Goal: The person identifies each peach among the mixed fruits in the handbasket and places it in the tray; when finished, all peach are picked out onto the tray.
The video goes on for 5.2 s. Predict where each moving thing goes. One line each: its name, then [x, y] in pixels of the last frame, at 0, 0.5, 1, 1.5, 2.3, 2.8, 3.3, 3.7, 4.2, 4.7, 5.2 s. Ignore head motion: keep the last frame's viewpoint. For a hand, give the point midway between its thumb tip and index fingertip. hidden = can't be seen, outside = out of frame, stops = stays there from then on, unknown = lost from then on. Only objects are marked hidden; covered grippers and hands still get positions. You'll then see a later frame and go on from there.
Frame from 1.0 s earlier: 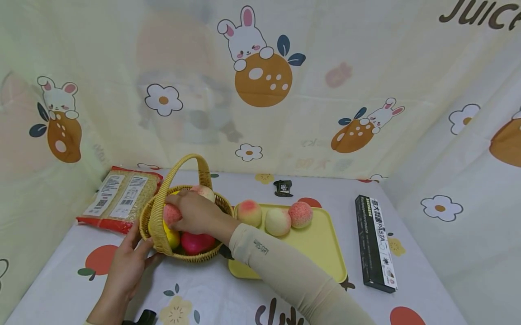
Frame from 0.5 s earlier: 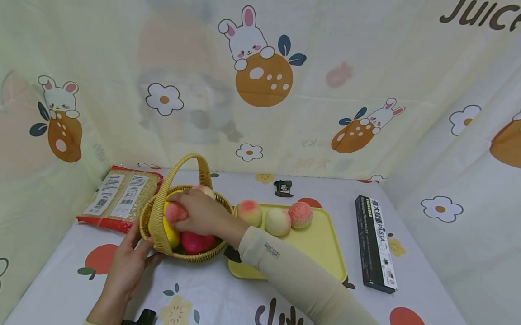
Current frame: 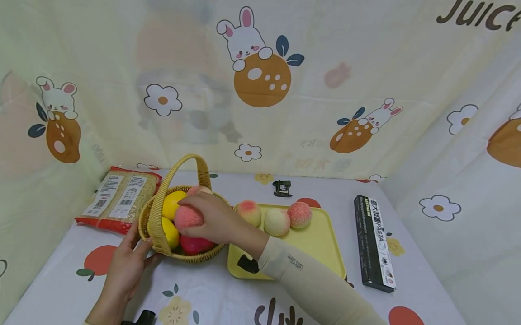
pink peach: [189, 218] [206, 228] [226, 235] [251, 241] [254, 251] [249, 253] [249, 254] stops
right hand: [191, 215] [209, 222] [226, 230] [251, 235] [255, 244] [252, 245] [252, 246] [251, 249] [262, 240] [271, 212] [244, 197]

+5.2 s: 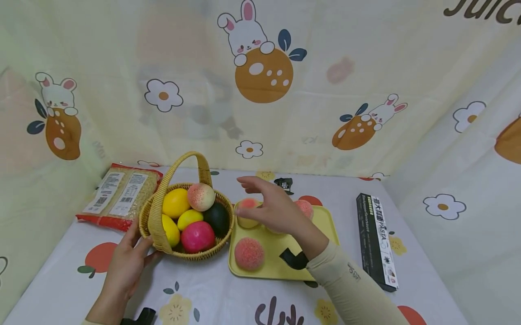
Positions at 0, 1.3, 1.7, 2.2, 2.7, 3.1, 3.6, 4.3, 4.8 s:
pink and cream peach: [201, 197] [200, 196] [200, 196] [200, 196] [200, 197] [200, 198] [209, 201] [231, 205] [255, 210]
right hand: [244, 195] [201, 195] [202, 195] [203, 195] [202, 195] [204, 197] [212, 200] [233, 205] [257, 209]

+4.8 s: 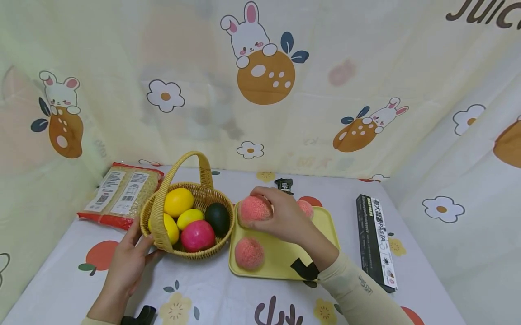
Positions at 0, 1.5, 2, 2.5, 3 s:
pink and cream peach: [256, 210] [287, 248] [285, 250] [289, 255] [290, 255]
right hand: [258, 210] [289, 245] stops

